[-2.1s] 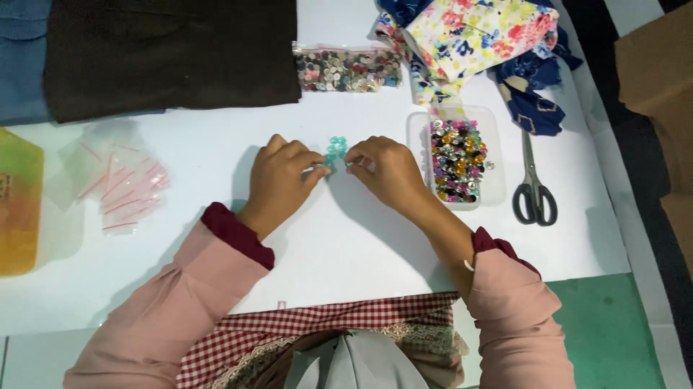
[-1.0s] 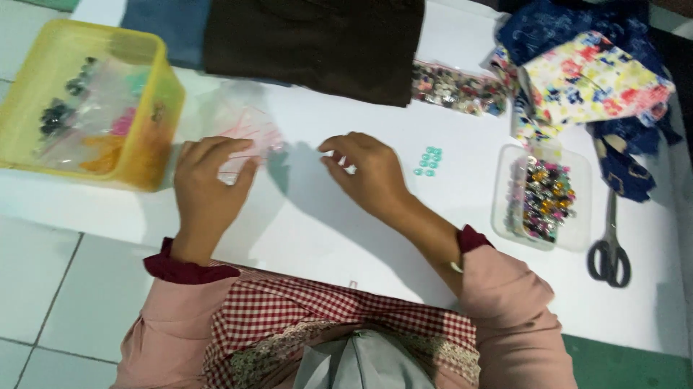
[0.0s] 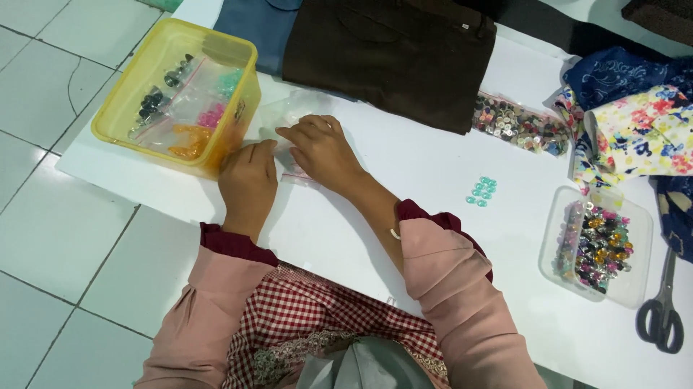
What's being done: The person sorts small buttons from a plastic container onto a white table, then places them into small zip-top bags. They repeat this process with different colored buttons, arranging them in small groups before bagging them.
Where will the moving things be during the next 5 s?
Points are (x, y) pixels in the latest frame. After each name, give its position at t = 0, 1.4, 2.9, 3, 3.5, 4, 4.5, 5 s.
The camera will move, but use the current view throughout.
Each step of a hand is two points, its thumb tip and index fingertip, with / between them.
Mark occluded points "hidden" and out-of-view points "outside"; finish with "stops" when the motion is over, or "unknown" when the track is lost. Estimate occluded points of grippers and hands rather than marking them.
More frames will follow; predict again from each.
small clear zip-top bag: (284, 151) (490, 178) (474, 174) (477, 171) stops
pair of teal buttons: (488, 180) (488, 180) (488, 180) (488, 180) (490, 184) (491, 181) (493, 158) hidden
left hand: (270, 150)/(271, 145) (490, 177)/(475, 184) (485, 185)/(482, 162) (488, 180)/(481, 158) (487, 178)/(481, 157) (489, 178)/(482, 156) (492, 180)/(483, 156) (489, 181)/(484, 151)
right hand: (293, 148)/(280, 133) (513, 177)/(514, 163) (490, 172)/(489, 165) (500, 156)/(502, 153) (502, 181)/(492, 176) (504, 180)/(495, 177) (505, 165)/(502, 153) (520, 156)/(515, 147)

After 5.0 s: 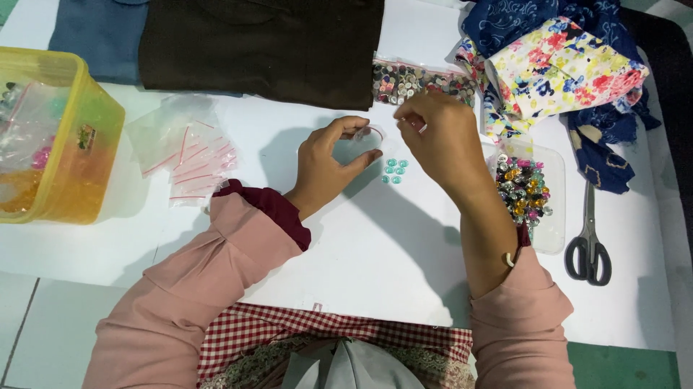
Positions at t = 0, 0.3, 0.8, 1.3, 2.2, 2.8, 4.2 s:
pair of teal buttons: (396, 163) (396, 162) (397, 156) (372, 129) hidden hidden hidden
pair of teal buttons: (394, 170) (394, 170) (394, 170) (394, 170) (392, 168) (373, 126) hidden
teal button: (386, 178) (386, 178) (386, 178) (386, 178) (386, 178) (386, 178) (393, 117)
teal button: (396, 179) (396, 179) (396, 179) (396, 179) (396, 179) (396, 179) (395, 118)
right hand: (406, 120)/(398, 111) (406, 162)/(395, 153) (405, 156)/(398, 149) (386, 132)/(377, 114) (397, 172)/(389, 166) (377, 132)/(373, 116) (394, 126)/(391, 110)

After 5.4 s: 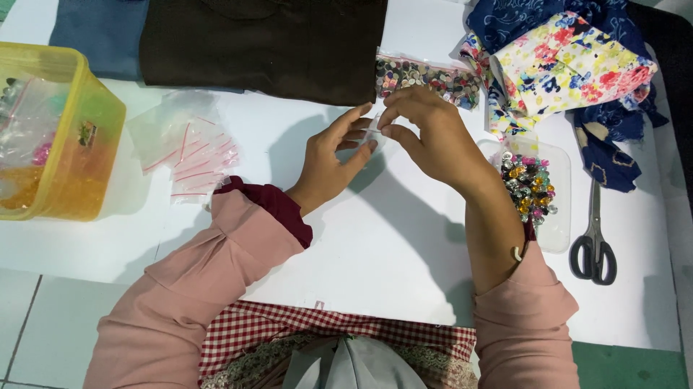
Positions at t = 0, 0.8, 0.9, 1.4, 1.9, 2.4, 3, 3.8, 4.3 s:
small clear zip-top bag: (370, 134) (276, 157) (228, 162) outside (22, 81) (49, 110) hidden hidden hidden
left hand: (374, 142)/(369, 105) (283, 180)/(283, 173) (245, 183)/(242, 174) outside (57, 138)/(58, 108) (23, 121)/(22, 97) (368, 131)/(373, 114) (522, 205)/(526, 195) (517, 200)/(518, 199)
right hand: (388, 127)/(378, 122) (281, 143)/(282, 102) (227, 154)/(230, 110) (12, 59)/(9, 58) (77, 78)/(59, 83) (77, 104)/(60, 96) (426, 138)/(424, 122) (557, 201)/(554, 188) (544, 207)/(548, 196)

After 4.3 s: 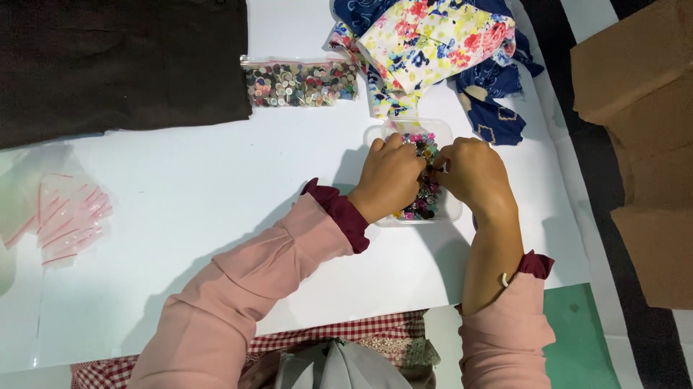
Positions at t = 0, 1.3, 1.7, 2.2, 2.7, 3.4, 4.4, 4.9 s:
orange button: (433, 170) (286, 148) stops
orange button: hidden hidden hidden hidden hidden hidden (335, 155) (287, 156)
left hand: (411, 178)/(413, 175) (269, 154)/(272, 144) (272, 155)/(272, 136) (352, 171)/(356, 163) (398, 152)/(398, 154) (400, 156)/(397, 156) (266, 166)/(262, 162) (267, 164)/(267, 156)
right hand: (436, 178)/(438, 167) (294, 149)/(292, 143) (304, 150)/(300, 137) (438, 142)/(435, 134) (418, 149)/(416, 144) (419, 150)/(416, 147) (341, 159)/(337, 154) (293, 156)/(292, 154)

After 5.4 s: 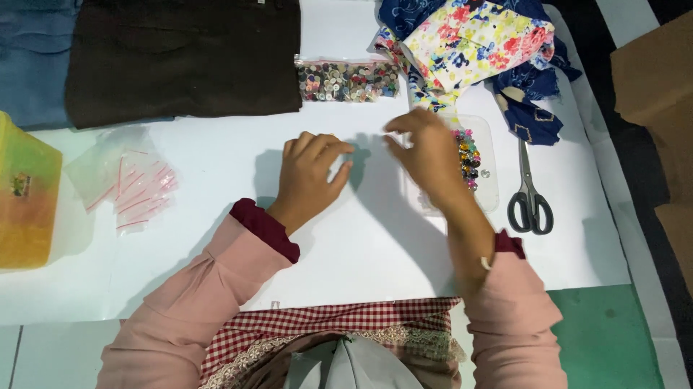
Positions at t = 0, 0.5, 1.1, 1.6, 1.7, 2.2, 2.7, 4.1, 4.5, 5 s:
orange button: hidden hidden hidden hidden hidden (352, 158) (333, 151) stops
left hand: (347, 162)/(351, 152) (437, 158)/(438, 164) (430, 157)/(435, 162) (446, 152)/(453, 147) (440, 151)/(448, 145) (326, 149)/(329, 142) (318, 147)/(319, 139) (465, 154)/(466, 151) (461, 152)/(461, 155) (461, 148)/(459, 151)
right hand: (387, 140)/(387, 131) (470, 142)/(469, 138) (463, 149)/(463, 144) (465, 146)/(465, 141) (467, 142)/(466, 136) (359, 161)/(353, 157) (339, 152)/(335, 149) (488, 159)/(483, 151) stops

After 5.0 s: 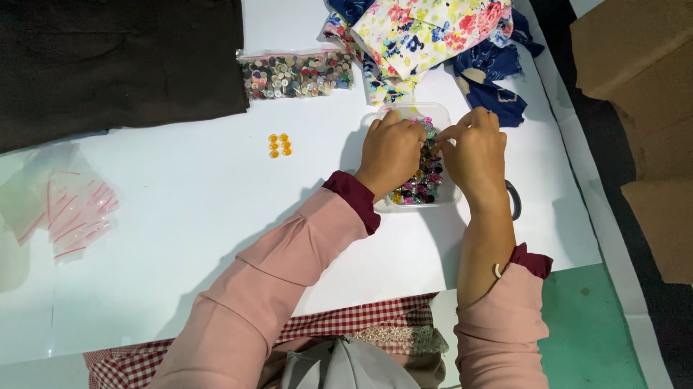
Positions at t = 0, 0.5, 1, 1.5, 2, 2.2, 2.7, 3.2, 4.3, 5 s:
small clear zip-top bag: hidden hidden hidden hidden hidden hidden hidden hidden (51, 227) (138, 160)
orange button: hidden hidden hidden hidden hidden (413, 136) (273, 160) (276, 163) (263, 162) hidden
orange button: hidden hidden hidden (436, 140) (442, 125) (435, 120) (307, 160) (291, 162) (276, 160) hidden
left hand: (420, 141)/(419, 144) (419, 149)/(420, 147) (415, 146)/(419, 145) (416, 145)/(417, 151) (421, 141)/(422, 138) (409, 140)/(409, 135) (269, 166)/(267, 164) (271, 166)/(268, 165) (34, 237)/(31, 215) (118, 147)/(117, 144)
right hand: (445, 147)/(442, 144) (444, 156)/(439, 146) (440, 155)/(438, 148) (441, 146)/(441, 139) (441, 131)/(446, 123) (436, 126)/(441, 119) (314, 165)/(312, 158) (297, 161)/(302, 154) (51, 213)/(42, 214) (146, 140)/(139, 137)

